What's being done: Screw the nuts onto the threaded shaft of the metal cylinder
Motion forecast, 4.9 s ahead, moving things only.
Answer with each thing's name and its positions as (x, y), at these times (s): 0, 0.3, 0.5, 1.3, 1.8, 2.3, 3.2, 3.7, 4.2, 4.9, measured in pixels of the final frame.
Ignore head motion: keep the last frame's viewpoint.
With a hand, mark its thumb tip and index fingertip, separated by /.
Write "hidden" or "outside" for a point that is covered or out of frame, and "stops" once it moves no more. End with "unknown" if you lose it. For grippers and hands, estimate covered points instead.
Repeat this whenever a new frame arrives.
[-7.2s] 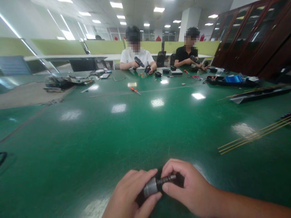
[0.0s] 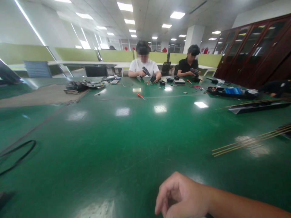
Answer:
small metal coil spring: hidden hidden hidden (157, 172) (163, 176) (163, 176) (163, 175) (163, 174) (164, 174) (166, 172)
right hand: outside/(157, 216) (163, 187)/(160, 174) (168, 181)/(162, 159) (165, 184)/(158, 170) (162, 183)/(160, 179) (162, 182)/(161, 180) (163, 181)/(162, 178) (163, 181)/(163, 178) (163, 180)/(164, 178) (163, 177)/(165, 178)

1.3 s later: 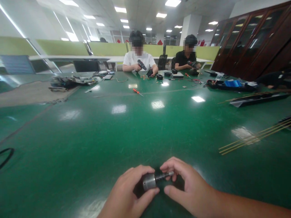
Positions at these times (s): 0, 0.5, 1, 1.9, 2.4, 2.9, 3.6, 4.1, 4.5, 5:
metal cylinder with threaded shaft: (150, 181) (156, 187) (155, 186) (155, 185) (154, 184) (154, 184) (152, 184) (151, 182) (150, 183) (149, 182)
small metal coil spring: (160, 177) (167, 182) (167, 181) (168, 180) (167, 179) (168, 179) (170, 177) (171, 176) (172, 175) (173, 175)
left hand: (153, 188)/(154, 175) (160, 195)/(162, 182) (158, 193)/(161, 180) (160, 192)/(160, 179) (159, 192)/(159, 178) (158, 192)/(159, 177) (155, 192)/(157, 177) (154, 191)/(156, 176) (153, 190)/(155, 175) (150, 189)/(153, 174)
right hand: (170, 190)/(161, 175) (167, 190)/(164, 186) (167, 189)/(166, 187) (168, 188)/(166, 184) (168, 187)/(168, 184) (168, 187)/(169, 184) (168, 184)/(170, 183) (168, 181)/(170, 181) stops

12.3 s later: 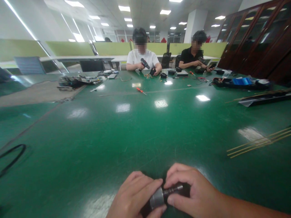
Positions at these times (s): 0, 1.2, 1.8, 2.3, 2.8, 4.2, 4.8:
metal cylinder with threaded shaft: (157, 198) (156, 197) (155, 196) (155, 196) (154, 196) (152, 195) (152, 194)
small metal coil spring: (170, 191) (170, 190) (170, 190) (171, 189) (171, 189) (173, 187) (174, 186)
left hand: (160, 202)/(165, 185) (159, 199)/(164, 185) (159, 199)/(164, 184) (158, 200)/(163, 185) (158, 200)/(164, 185) (155, 198)/(161, 182) (155, 197)/(162, 182)
right hand: (170, 202)/(164, 194) (171, 199)/(166, 194) (170, 198)/(167, 195) (171, 197)/(169, 196) (172, 197)/(171, 195) (171, 195)/(173, 192) (172, 193)/(174, 191)

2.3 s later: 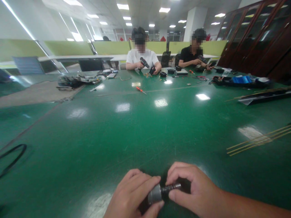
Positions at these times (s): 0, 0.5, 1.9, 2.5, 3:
right hand: (171, 195)/(169, 194) (172, 194)/(171, 193) (171, 192)/(173, 189) stops

